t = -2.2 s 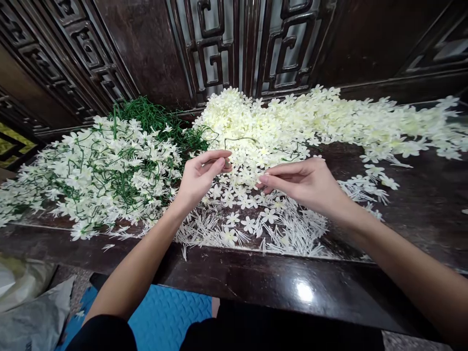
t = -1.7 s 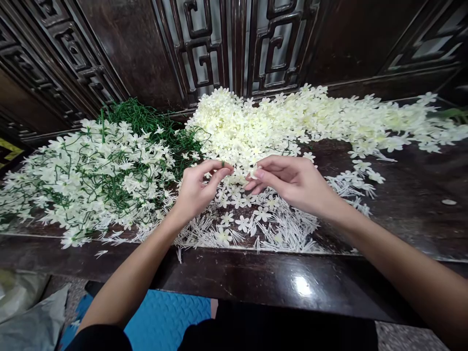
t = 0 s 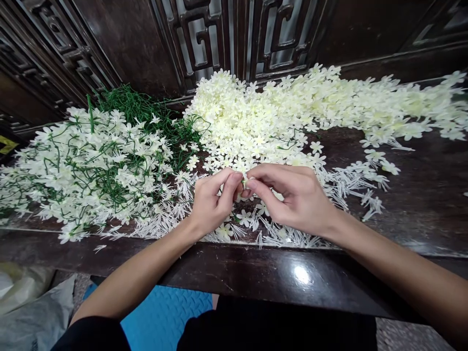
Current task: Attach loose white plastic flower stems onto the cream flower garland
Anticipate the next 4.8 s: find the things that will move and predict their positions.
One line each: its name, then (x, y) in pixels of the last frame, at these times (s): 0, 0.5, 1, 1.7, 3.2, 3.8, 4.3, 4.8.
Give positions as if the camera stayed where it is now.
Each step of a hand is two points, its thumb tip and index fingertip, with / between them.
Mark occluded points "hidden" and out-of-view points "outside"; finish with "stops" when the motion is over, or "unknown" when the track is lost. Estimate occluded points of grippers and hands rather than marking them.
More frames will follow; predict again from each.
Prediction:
thin green plastic stem: (238, 185) (237, 185) (208, 149) (205, 164) (220, 171) (225, 178) stops
left hand: (241, 174)/(242, 196) (240, 180)/(242, 197) (209, 144)/(222, 161) (234, 162)/(194, 116) (240, 167)/(241, 172) (253, 182)/(250, 169) (247, 184)/(248, 178) (246, 202)/(253, 197)
right hand: (250, 186)/(239, 196) (242, 192)/(245, 198) (249, 172)/(251, 175) (254, 175)/(247, 171) (250, 181)/(246, 182) (250, 177)/(253, 175) (255, 172)/(255, 170) (258, 168)/(258, 166)

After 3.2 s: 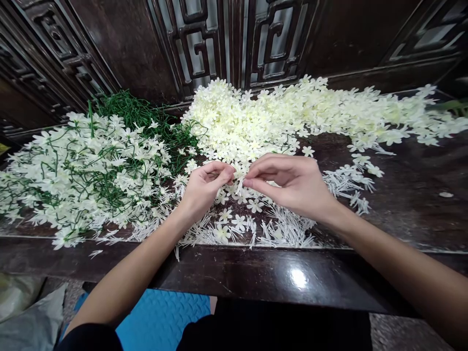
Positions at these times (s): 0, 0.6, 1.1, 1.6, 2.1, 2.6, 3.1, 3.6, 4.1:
thin green plastic stem: (218, 175) (222, 181) (221, 183) (224, 182) (221, 183) hidden hidden hidden hidden
small cream flower: (239, 176) (244, 177) (246, 176) (251, 172) (243, 177) stops
white plastic stamen: hidden hidden hidden (240, 198) (238, 177) (241, 176) (244, 177) (244, 174) (245, 178)
left hand: (237, 171)/(238, 175) (249, 185)/(246, 173) (244, 186)/(245, 181) (243, 204)/(250, 200) (241, 182)/(240, 179) (243, 181)/(245, 176) (245, 182)/(246, 175) (243, 178)/(246, 171) (245, 181)/(245, 176)
right hand: (247, 183)/(243, 184) (247, 179)/(249, 178) (252, 175)/(251, 173) (254, 171)/(254, 170) (255, 184)/(247, 186) (254, 182)/(246, 189) (251, 182)/(244, 184) (250, 180)/(252, 178) (247, 184)/(249, 173)

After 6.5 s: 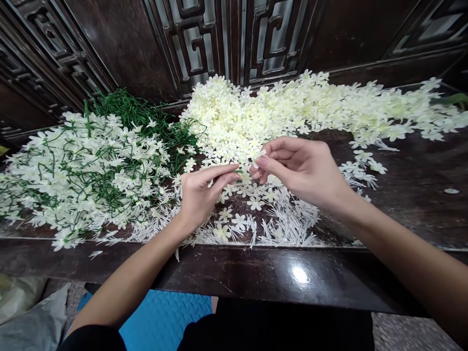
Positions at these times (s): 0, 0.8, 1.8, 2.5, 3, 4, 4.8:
thin green plastic stem: (239, 172) (239, 176) (236, 183) (235, 188) (235, 191) (236, 193) hidden
small cream flower: (258, 158) (249, 170) (243, 180) (242, 185) (243, 190) (243, 188) hidden
white plastic stamen: (262, 153) (252, 169) (245, 180) (244, 186) (244, 190) (244, 187) hidden
left hand: (239, 179)/(244, 167) (243, 176)/(247, 182) (239, 175)/(238, 193) (241, 174)/(234, 200) (242, 179)/(241, 202) (243, 180)/(245, 198) (179, 161)/(177, 166)
right hand: (255, 163)/(256, 163) (252, 178)/(247, 180) (249, 187)/(237, 192) (250, 188)/(231, 196) (247, 193)/(233, 196) (244, 193)/(237, 194) (333, 99)/(309, 178)

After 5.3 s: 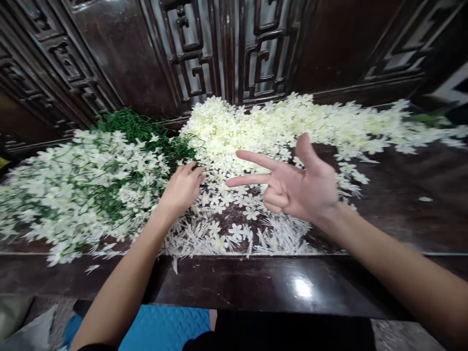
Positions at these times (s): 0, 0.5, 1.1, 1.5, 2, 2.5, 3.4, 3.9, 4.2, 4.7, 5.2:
thin green plastic stem: hidden hidden (189, 153) (195, 162) (197, 167) (200, 173) (198, 164) (203, 173) hidden hidden hidden
left hand: (203, 176)/(204, 168) (193, 176)/(195, 174) (188, 159)/(189, 151) (196, 161)/(195, 154) (199, 180)/(202, 169) (203, 176)/(207, 167) (200, 156)/(199, 160) (212, 170)/(209, 167) (218, 184)/(216, 159) (225, 184)/(214, 156) (227, 188)/(218, 165)
right hand: (293, 137)/(233, 153) (235, 219)/(229, 199) (248, 189)/(234, 193) (242, 196)/(238, 184) (251, 187)/(239, 188) (253, 186)/(238, 185) (251, 184)/(242, 188) (248, 186)/(245, 183) (254, 183)/(246, 183) (260, 189)/(260, 193) (257, 188)/(256, 192)

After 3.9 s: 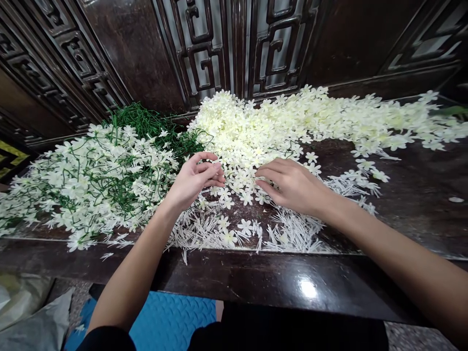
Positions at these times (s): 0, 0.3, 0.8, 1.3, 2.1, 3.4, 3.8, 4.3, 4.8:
small cream flower: hidden hidden hidden hidden (264, 173) (252, 189) (250, 191) (251, 185) (249, 183)
left hand: (222, 165)/(219, 161) (228, 179)/(227, 154) (236, 178)/(225, 150) (238, 183)/(229, 159) (240, 184)/(234, 171) (245, 190)/(251, 191) (249, 188)/(250, 186) stops
right hand: (258, 182)/(254, 179) (265, 178)/(256, 179) (270, 185)/(270, 189) (267, 183)/(266, 188) (269, 176)/(263, 177) (259, 188)/(253, 189) (255, 192)/(249, 196) (257, 188)/(245, 185) (257, 187)/(250, 184)

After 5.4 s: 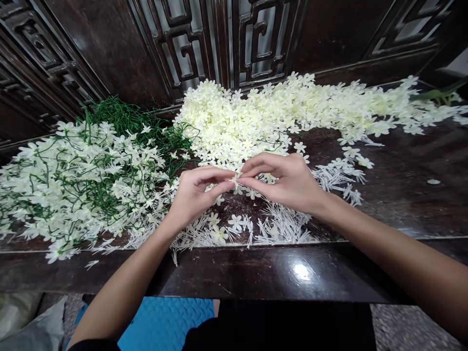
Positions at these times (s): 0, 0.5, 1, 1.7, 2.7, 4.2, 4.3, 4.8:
thin green plastic stem: hidden hidden (227, 180) (232, 176) (235, 182) hidden (202, 177) (206, 176)
small cream flower: (237, 179) (235, 181) (242, 171) (240, 173) (237, 179) hidden hidden hidden
left hand: (236, 185)/(239, 177) (237, 187)/(233, 173) (221, 184)/(231, 180) (228, 177)/(236, 173) (238, 179)/(239, 189) unknown
right hand: (239, 182)/(237, 177) (232, 188)/(226, 182) (242, 175)/(240, 176) (242, 177)/(238, 184) (243, 181)/(236, 186) (243, 188)/(235, 192) (242, 187)/(237, 191) (241, 189)/(244, 188)

